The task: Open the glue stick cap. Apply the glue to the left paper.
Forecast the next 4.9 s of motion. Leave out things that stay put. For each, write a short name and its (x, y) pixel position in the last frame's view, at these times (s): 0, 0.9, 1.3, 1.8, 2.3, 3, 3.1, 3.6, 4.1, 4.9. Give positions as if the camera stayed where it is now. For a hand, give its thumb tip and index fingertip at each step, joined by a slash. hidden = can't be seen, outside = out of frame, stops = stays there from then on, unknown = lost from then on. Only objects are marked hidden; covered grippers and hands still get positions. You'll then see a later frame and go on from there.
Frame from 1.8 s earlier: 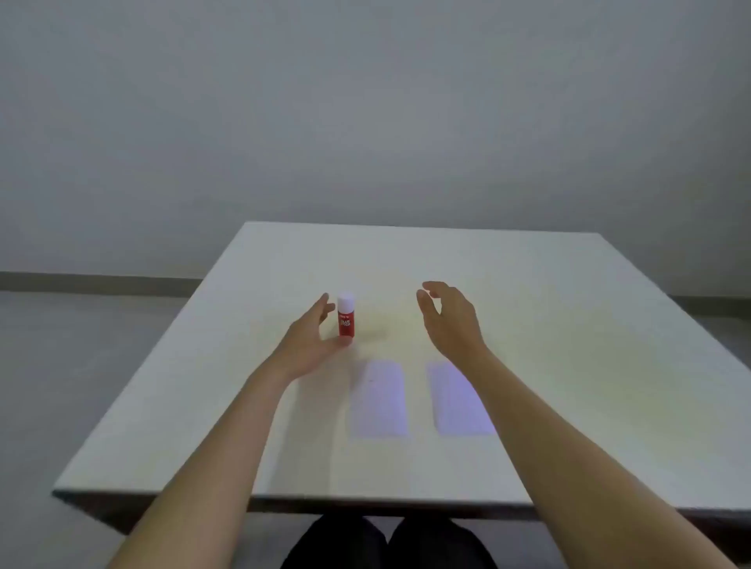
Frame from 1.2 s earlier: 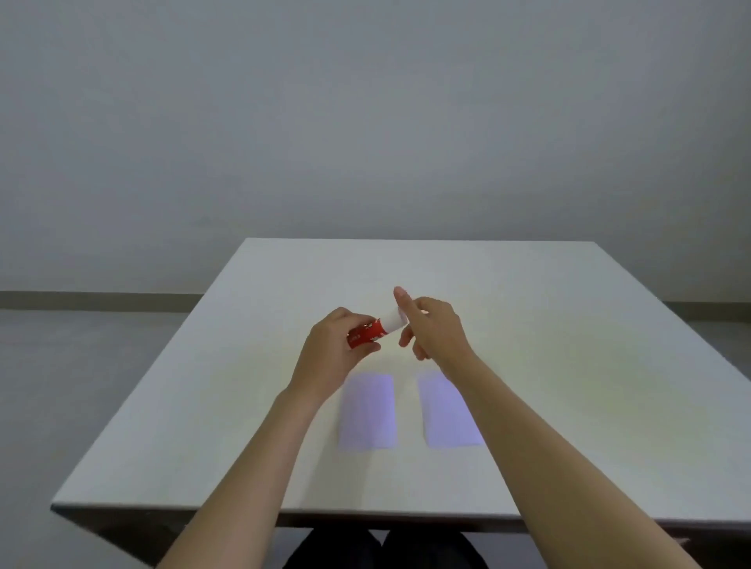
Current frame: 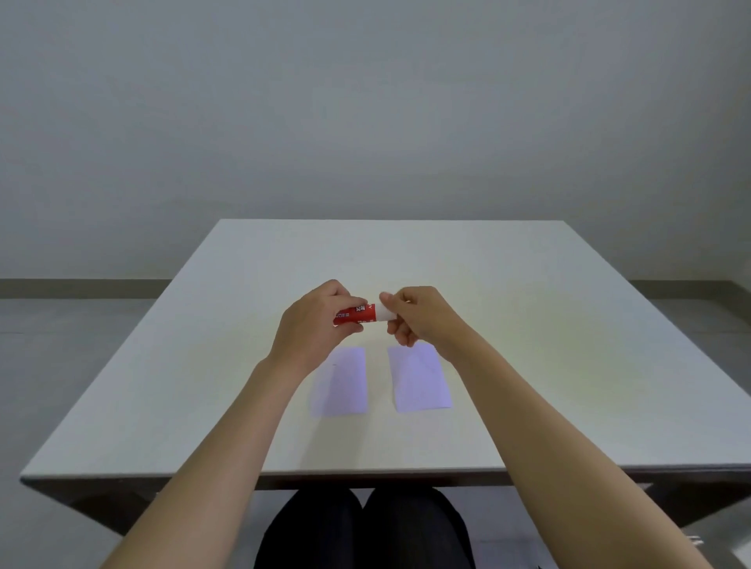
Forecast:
red and white glue stick: (357, 313) (336, 305) (333, 280) (342, 282) (334, 278) (341, 283) (343, 283) (364, 297) (344, 342) (358, 334)
small white glue stick cap: (386, 312) (447, 315) stops
left hand: (361, 323)/(366, 301) (346, 306)/(332, 301) (346, 278)/(331, 281) (352, 276)/(338, 277) (347, 273)/(337, 274) (351, 278)/(340, 277) (352, 279)/(342, 279) (327, 322)/(319, 291) (332, 390)/(327, 333) (331, 396)/(331, 340)
right hand: (380, 294)/(385, 314) (440, 318)/(460, 276) (353, 307)/(352, 296) (365, 286)/(348, 303) (357, 285)/(348, 295) (369, 280)/(352, 308) (374, 274)/(362, 315) (374, 286)/(369, 287) (344, 343)/(343, 342) (359, 330)/(362, 330)

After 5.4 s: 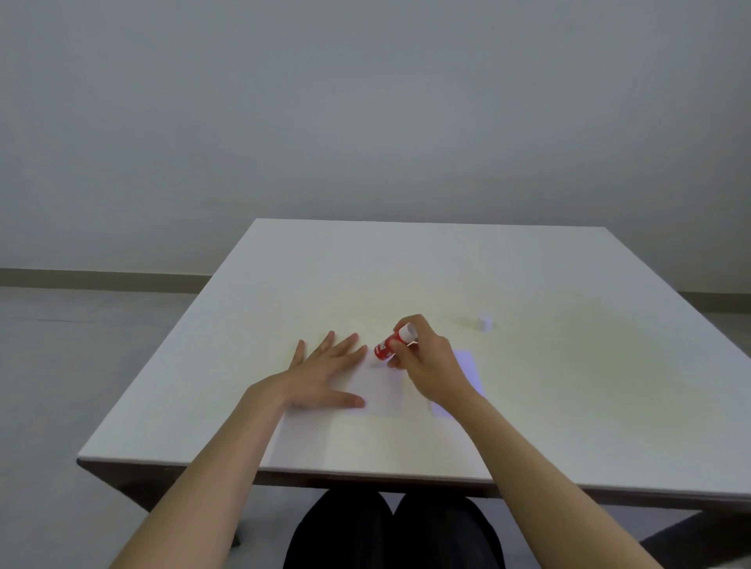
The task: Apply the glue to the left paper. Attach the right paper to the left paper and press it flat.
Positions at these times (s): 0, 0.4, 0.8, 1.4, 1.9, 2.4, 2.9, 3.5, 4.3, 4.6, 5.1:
red and white glue stick: (393, 344) (385, 372) (381, 385) (412, 375) (407, 363) (380, 361) (410, 334) (353, 298) (326, 305) stops
white paper with black lines on one side: (375, 384) (375, 384) (375, 384) (375, 384) (375, 384) (375, 384) (375, 384) (375, 384) (375, 392) (375, 384) (442, 313)
left hand: (365, 399)/(365, 342) (366, 400)/(366, 343) (368, 400)/(365, 343) (367, 404)/(366, 345) (368, 405)/(366, 344) (368, 404)/(368, 343) (367, 398)/(360, 336) (359, 299)/(362, 307) (331, 303)/(329, 301) (332, 307)/(329, 306) (386, 322)/(388, 335)
right hand: (396, 339)/(397, 339) (390, 368)/(391, 363) (386, 386)/(387, 384) (413, 369)/(418, 369) (410, 357)/(411, 357) (381, 353)/(385, 353) (424, 331)/(418, 331) (389, 339)/(393, 327) (372, 406)/(369, 392) (378, 389)/(355, 367) (467, 322)/(471, 309)

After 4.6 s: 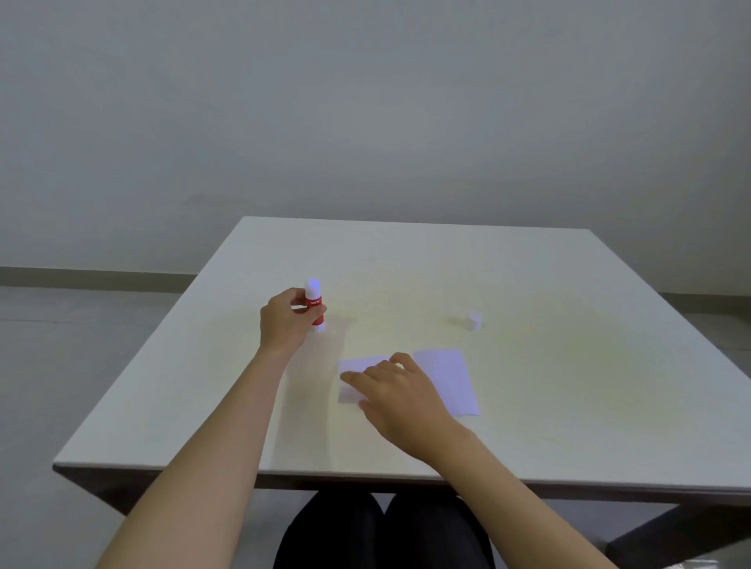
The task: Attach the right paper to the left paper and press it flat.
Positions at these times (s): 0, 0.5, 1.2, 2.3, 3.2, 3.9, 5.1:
white paper with black lines on one side: (365, 381) (431, 310) (438, 312) (445, 372) (442, 382) stops
left hand: (320, 304)/(318, 303) (376, 319)/(378, 332) (413, 317)/(417, 322) (421, 367)/(421, 374) (419, 377)/(415, 377) (434, 409)/(417, 344) (435, 412)/(416, 342)
right hand: (368, 387)/(344, 365) (456, 319)/(459, 306) (470, 330)/(468, 326) (473, 384)/(465, 375) (475, 389)/(461, 362) (475, 384)/(470, 367) (436, 416)/(442, 374)

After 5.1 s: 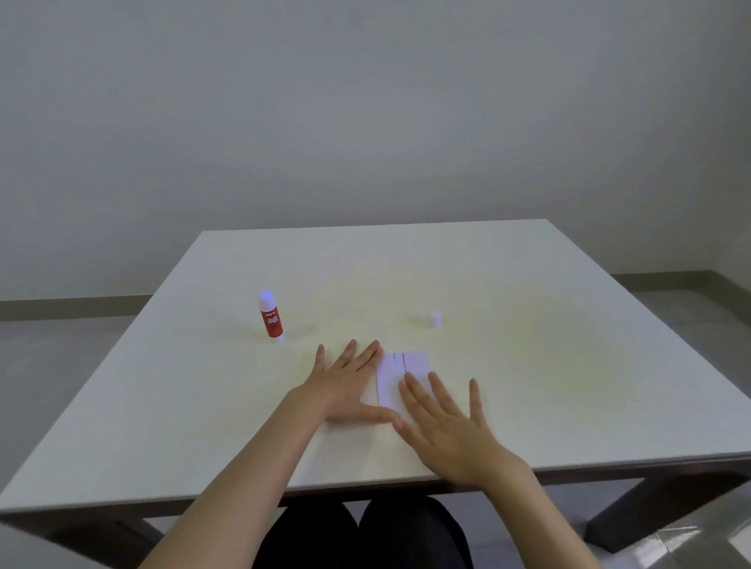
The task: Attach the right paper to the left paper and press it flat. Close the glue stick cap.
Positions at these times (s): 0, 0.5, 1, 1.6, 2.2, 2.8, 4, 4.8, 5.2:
white paper with black lines on one side: (405, 385) (406, 386) (396, 383) (402, 387) (398, 389) (386, 385) (356, 392) stops
left hand: (399, 413)/(379, 344) (397, 410)/(385, 344) (398, 414)/(384, 344) (399, 413)/(384, 343) (398, 417)/(384, 345) (374, 411)/(361, 341) (346, 421)/(338, 353) (284, 334)/(253, 311) (280, 313)/(273, 329)
right hand: (397, 418)/(404, 375) (385, 408)/(388, 369) (400, 373)/(405, 341) (401, 399)/(406, 358) (399, 393)/(401, 349) (376, 419)/(377, 373) (353, 395)/(354, 354) (376, 402)/(374, 356) (373, 389)/(372, 342)

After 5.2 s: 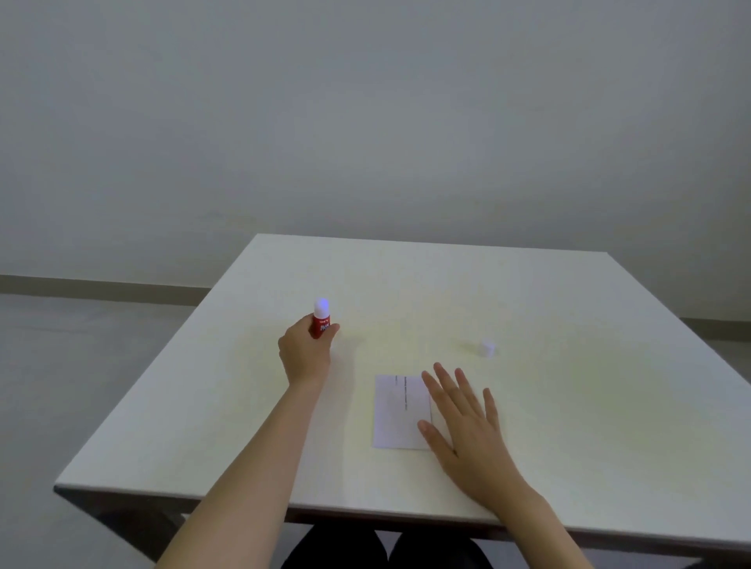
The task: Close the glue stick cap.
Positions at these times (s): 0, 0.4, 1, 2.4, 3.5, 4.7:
red and white glue stick: (320, 324) (372, 324) (388, 332) (374, 338) (379, 348) (342, 331)
small white glue stick cap: (488, 348) (488, 348) (488, 348) (488, 348) (400, 332) (340, 311)
left hand: (333, 325)/(325, 341) (384, 324)/(386, 319) (400, 334)/(397, 323) (389, 337)/(382, 340) (388, 348)/(390, 321) (346, 331)/(342, 329)
right hand: (423, 416)/(427, 367) (403, 340)/(381, 343) (374, 363)/(387, 346) (383, 371)/(411, 337) (395, 327)/(401, 337) (425, 352)/(440, 375)

